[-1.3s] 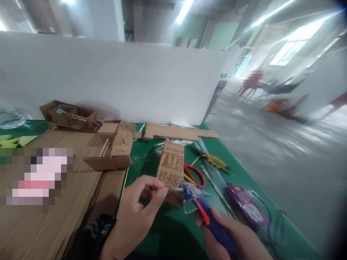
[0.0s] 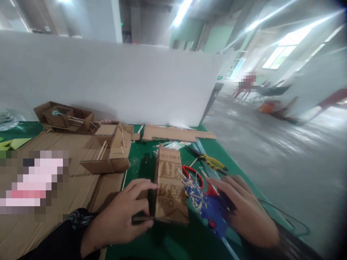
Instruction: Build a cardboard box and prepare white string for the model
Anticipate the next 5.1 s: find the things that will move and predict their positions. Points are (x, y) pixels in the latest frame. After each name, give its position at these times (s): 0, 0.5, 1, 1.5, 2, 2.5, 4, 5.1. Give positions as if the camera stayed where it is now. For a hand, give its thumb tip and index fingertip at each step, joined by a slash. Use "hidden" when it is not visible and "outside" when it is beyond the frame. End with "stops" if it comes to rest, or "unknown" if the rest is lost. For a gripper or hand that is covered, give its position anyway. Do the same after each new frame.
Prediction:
blue hot glue gun: (207, 206) (209, 211) (209, 211) (207, 209) (202, 208) (195, 211) (195, 214) (196, 214)
small square cardboard piece: hidden hidden hidden hidden (138, 189) (152, 207) (158, 210) (158, 209)
left hand: (148, 219)/(147, 218) (153, 232)/(170, 190) (160, 222)/(171, 189) (166, 227)/(174, 188) (139, 198)/(145, 181) (151, 214)/(148, 201) (158, 208)/(158, 198) (157, 208)/(158, 197)
right hand: (224, 199)/(206, 180) (225, 197)/(204, 184) (218, 205)/(205, 191) (220, 207)/(205, 190) (217, 207)/(202, 187) (213, 213)/(193, 191) stops

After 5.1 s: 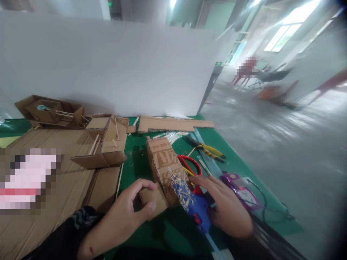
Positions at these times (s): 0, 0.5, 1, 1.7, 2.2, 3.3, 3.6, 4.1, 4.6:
blue hot glue gun: (193, 203) (212, 210) (208, 250) (186, 249) (185, 249) (185, 249) (188, 247) (191, 246) (195, 245)
right hand: (209, 202)/(190, 181) (210, 205)/(205, 190) outside/(214, 247) (197, 249)/(199, 244) (192, 245)/(195, 241) (190, 236)/(195, 240) (192, 237)/(196, 239) (193, 234)/(198, 238) (197, 229)/(202, 237)

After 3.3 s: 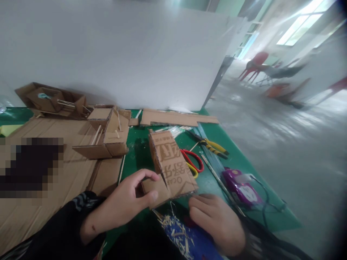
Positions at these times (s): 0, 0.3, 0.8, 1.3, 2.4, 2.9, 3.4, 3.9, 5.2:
blue hot glue gun: (187, 238) (190, 237) (193, 236) (197, 235) (203, 237) (204, 234) (207, 235) (209, 233) (191, 242)
right hand: (192, 226)/(197, 231) (195, 227)/(197, 229) (196, 225)/(200, 229) (199, 220)/(204, 228) (205, 223)/(209, 228) (206, 220)/(212, 228) (207, 215)/(214, 227) (207, 214)/(216, 227) (198, 238)/(196, 234)

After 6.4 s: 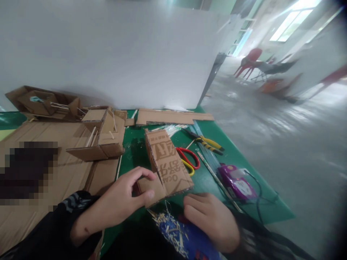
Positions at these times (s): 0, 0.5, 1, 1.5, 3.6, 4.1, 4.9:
blue hot glue gun: (184, 236) (187, 235) (192, 233) (196, 232) (242, 120) (235, 122) (222, 125)
right hand: (183, 215)/(191, 228) (187, 215)/(194, 229) (192, 215)/(198, 227) (195, 214)/(201, 225) (229, 123)/(232, 131) unknown

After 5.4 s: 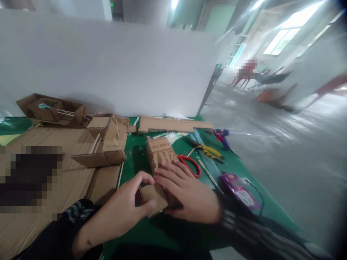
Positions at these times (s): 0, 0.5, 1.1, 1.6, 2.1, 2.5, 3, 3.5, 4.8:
left hand: (150, 200)/(151, 185) (151, 200)/(149, 185) (152, 199)/(150, 186) (154, 203)/(154, 199) (158, 220)/(167, 210) (155, 210)/(163, 205) (153, 201)/(149, 195) (147, 194)/(150, 194) (147, 201)/(154, 199)
right hand: (165, 211)/(153, 179) (165, 210)/(153, 183) (167, 214)/(153, 188) (169, 196)/(157, 186) (174, 204)/(165, 202) (170, 207)/(161, 192) (162, 215)/(153, 183) (161, 212)/(152, 185) (163, 211)/(153, 186)

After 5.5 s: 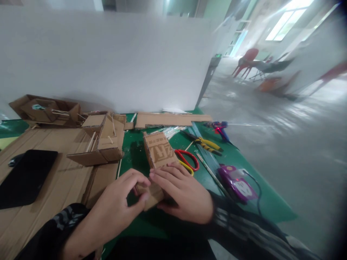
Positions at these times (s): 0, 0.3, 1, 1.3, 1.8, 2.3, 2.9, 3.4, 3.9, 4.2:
small square cardboard piece: (151, 194) (150, 194) (149, 194) (150, 194) (150, 194) (150, 194) (149, 194) (150, 193) (150, 192) (147, 187)
cardboard model with wooden sticks and flat end panel: (100, 139) (100, 139) (100, 139) (100, 139) (100, 139) (100, 139) (100, 139) (100, 139) (102, 139) (101, 153)
left hand: (143, 191)/(148, 186) (143, 192)/(148, 187) (146, 190)/(145, 184) (146, 189)/(145, 183) (147, 191)/(145, 184) (146, 191)/(144, 186) (147, 191)/(145, 186) (147, 191)/(146, 182) (98, 155)/(91, 147) (95, 172)/(92, 166)
right hand: (158, 205)/(149, 176) (158, 204)/(148, 177) (157, 205)/(149, 177) (157, 204)/(149, 177) (157, 205)/(149, 178) (157, 205)/(148, 179) (158, 205)/(149, 181) (158, 204)/(149, 184) (157, 203)/(150, 182) (154, 198)/(146, 179)

